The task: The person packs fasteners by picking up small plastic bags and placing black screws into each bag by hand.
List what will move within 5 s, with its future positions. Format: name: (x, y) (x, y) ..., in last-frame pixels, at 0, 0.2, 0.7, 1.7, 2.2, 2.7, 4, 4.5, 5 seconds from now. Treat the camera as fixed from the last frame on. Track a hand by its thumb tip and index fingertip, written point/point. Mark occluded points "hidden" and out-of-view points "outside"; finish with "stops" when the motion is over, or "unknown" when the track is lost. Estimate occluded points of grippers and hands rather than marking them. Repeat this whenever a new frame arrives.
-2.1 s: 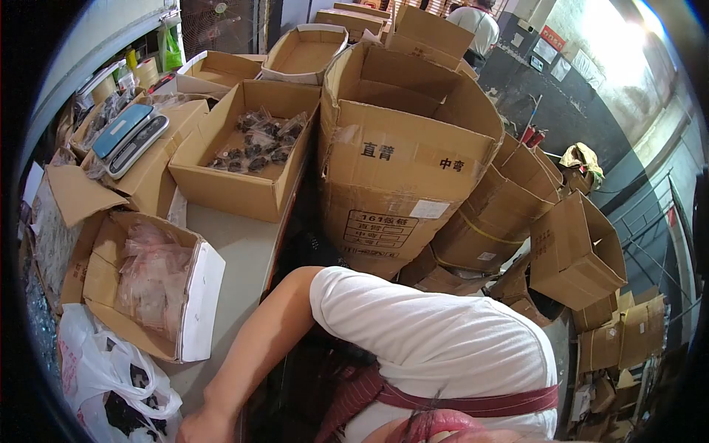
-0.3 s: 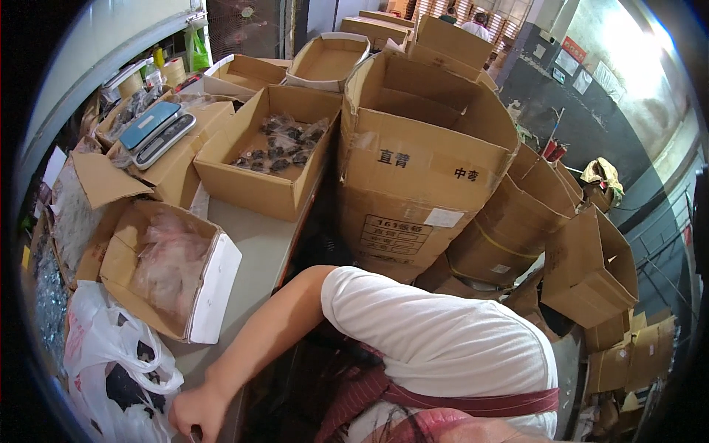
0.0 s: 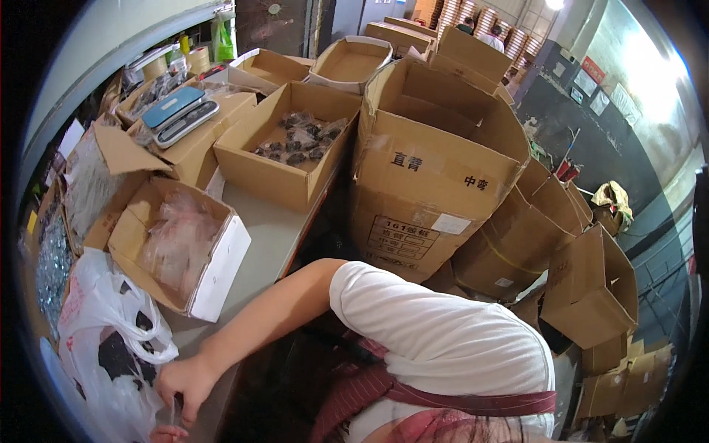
small clear zip bag with black screws: (176, 412) (175, 384) hidden hidden (170, 380) (171, 387) hidden hidden (174, 370)
right hand: (196, 421)/(185, 406) (194, 409)/(185, 398) (208, 416)/(202, 409) (185, 393)/(183, 390) (184, 404)/(182, 396) (188, 409)/(179, 397) (194, 410)/(185, 404) (190, 392)/(172, 383) (183, 399)/(179, 391)

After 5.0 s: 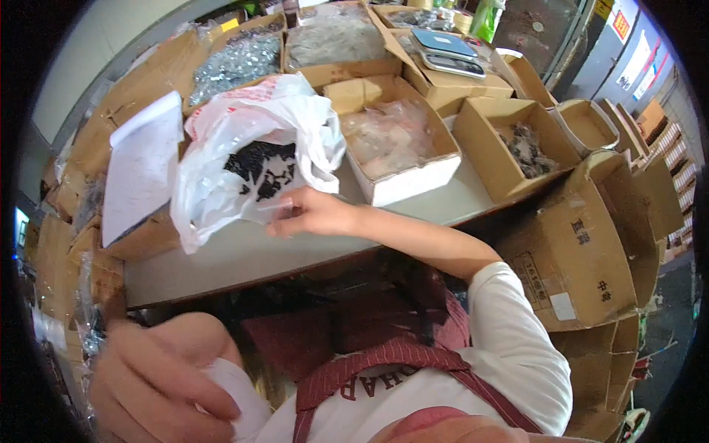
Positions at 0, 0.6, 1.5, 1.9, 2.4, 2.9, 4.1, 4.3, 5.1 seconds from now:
small clear zip bag with black screws: (285, 213) (314, 38) (323, 35) (324, 31) (316, 39) (314, 44) (300, 40) (303, 37) hidden
left hand: outside (328, 53)/(307, 43) (296, 52)/(287, 29) (291, 60)/(288, 29) (296, 59)/(291, 32) (296, 64)/(296, 48) (297, 52)/(295, 47) (300, 54)/(298, 49) (339, 86)/(341, 81)
right hand: (269, 237)/(268, 229) outside/(307, 50) (321, 44)/(317, 25) (324, 45)/(319, 19) (329, 49)/(313, 15) (331, 54)/(313, 20) (319, 53)/(300, 23) (315, 54)/(296, 29) (416, 133)/(408, 114)

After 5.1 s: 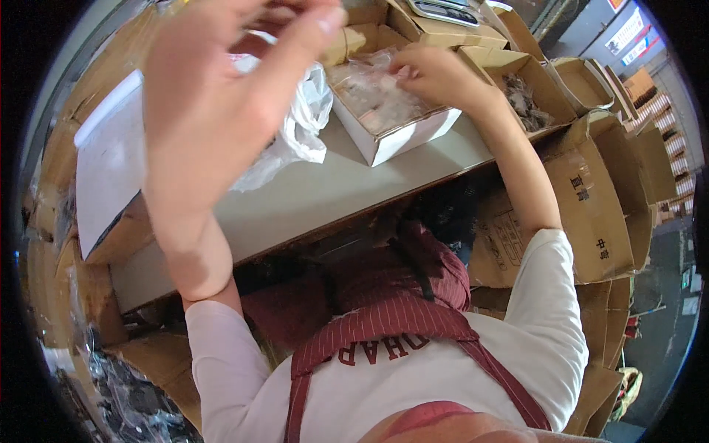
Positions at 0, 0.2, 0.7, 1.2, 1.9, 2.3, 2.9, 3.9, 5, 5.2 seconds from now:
small clear zip bag: hidden hidden (395, 54) (326, 223) (277, 235) (261, 219) (267, 202) (267, 198) (259, 204) (260, 203)
pinch of black screws: hidden hidden hidden hidden hidden (271, 164) (270, 168) (254, 192) (260, 203) (261, 202)
pinch of black screws: hidden hidden hidden hidden hidden hidden hidden hidden (269, 172) (254, 193)
left hand: (334, 19)/(335, 15) (313, 109)/(311, 102) (285, 181)/(293, 166) (304, 215)/(304, 199) (261, 232)/(254, 252) (264, 218)/(255, 226) (273, 206)/(262, 194) (274, 199)/(262, 191) (269, 206)/(258, 193) (269, 204)/(257, 192)
right hand: (405, 80)/(394, 61) (371, 99)/(361, 80) (396, 69)/(390, 74) (333, 242)/(333, 230) (264, 162)/(237, 154) (289, 157)/(265, 155) (278, 167)/(268, 160) (267, 192)/(257, 178) (276, 176)/(265, 168) (263, 193)/(250, 187)

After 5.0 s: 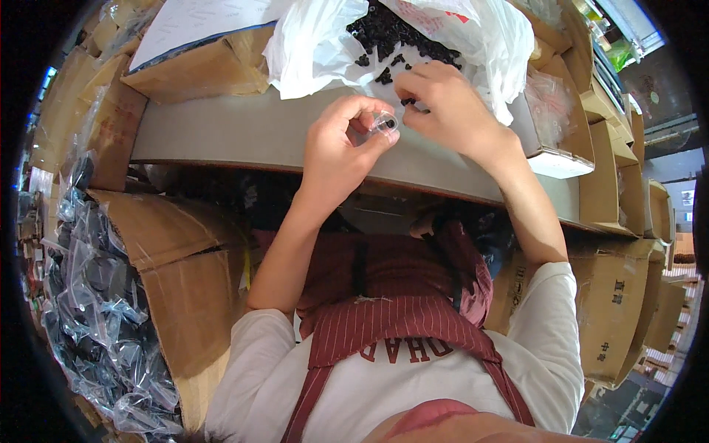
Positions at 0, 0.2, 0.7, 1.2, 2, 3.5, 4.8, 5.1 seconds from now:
small clear zip bag: (383, 124) (386, 124) (383, 125) (384, 127) (384, 124) (383, 117) (568, 133) hidden
pinch of black screws: hidden hidden hidden (421, 86) (392, 113) hidden hidden hidden
left hand: (393, 133)/(390, 113) (395, 132)/(389, 112) (394, 135)/(388, 116) (391, 136)/(386, 117) (395, 132)/(386, 111) (396, 136)/(388, 110) (346, 113)/(350, 118) (352, 103)/(355, 101)
right hand: (413, 110)/(407, 96) (411, 117)/(403, 102) (441, 89)/(432, 81) (431, 80)/(421, 72) (405, 110)/(396, 94) (406, 119)/(397, 109) (601, 149)/(592, 136) (657, 169)/(656, 163)

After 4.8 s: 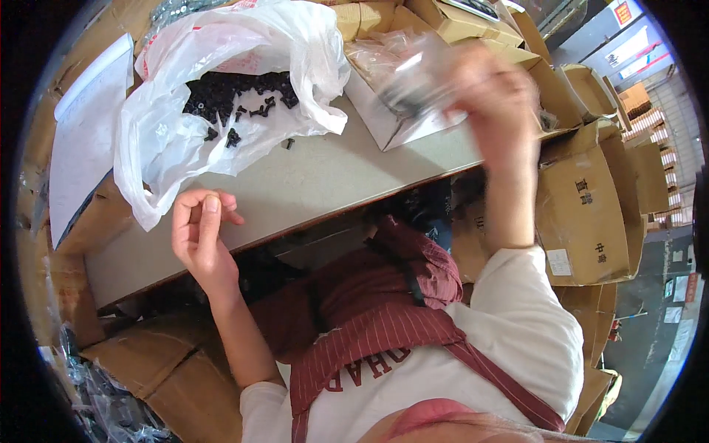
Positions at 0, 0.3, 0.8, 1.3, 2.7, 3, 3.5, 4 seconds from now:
small clear zip bag: hidden hidden hidden (436, 28) (251, 223) (258, 193) (247, 190) (252, 184)
pinch of black screws: hidden hidden hidden hidden hidden (248, 132) (245, 155) (253, 179)
left hand: (210, 197)/(217, 198) (211, 185)/(214, 181) (236, 191)/(235, 185) (231, 189)/(231, 180) (242, 189)/(228, 215) (253, 183)/(248, 191) (263, 185)/(238, 199) (266, 185)/(243, 188)
right hand: (462, 78)/(448, 70) (560, 54)/(556, 49) (441, 52)/(441, 45) (452, 35)/(456, 43) (248, 132)/(244, 127) (258, 127)/(254, 123) (255, 156)/(248, 145) (253, 122)/(252, 117)

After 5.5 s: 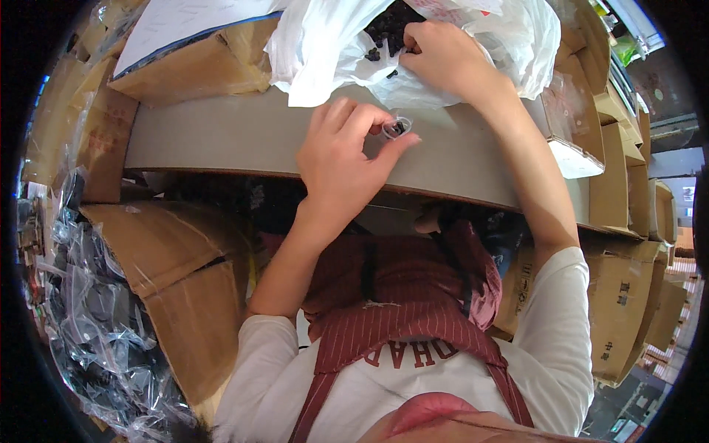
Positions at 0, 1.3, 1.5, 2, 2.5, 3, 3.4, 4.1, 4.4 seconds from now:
small clear zip bag: hidden (392, 129) (394, 131) (393, 131) (392, 132) (392, 131) (383, 126) (390, 149) (390, 158)
pinch of black screws: hidden hidden (427, 68) (426, 89) (426, 95) (400, 124) hidden hidden hidden
right hand: (408, 55)/(417, 48) (434, 58)/(428, 48) (435, 68)/(427, 60) (440, 91)/(424, 73) (440, 94)/(435, 86) (424, 121)/(410, 101) (431, 117)/(428, 110) (390, 138)/(397, 130) (415, 150)/(419, 143)

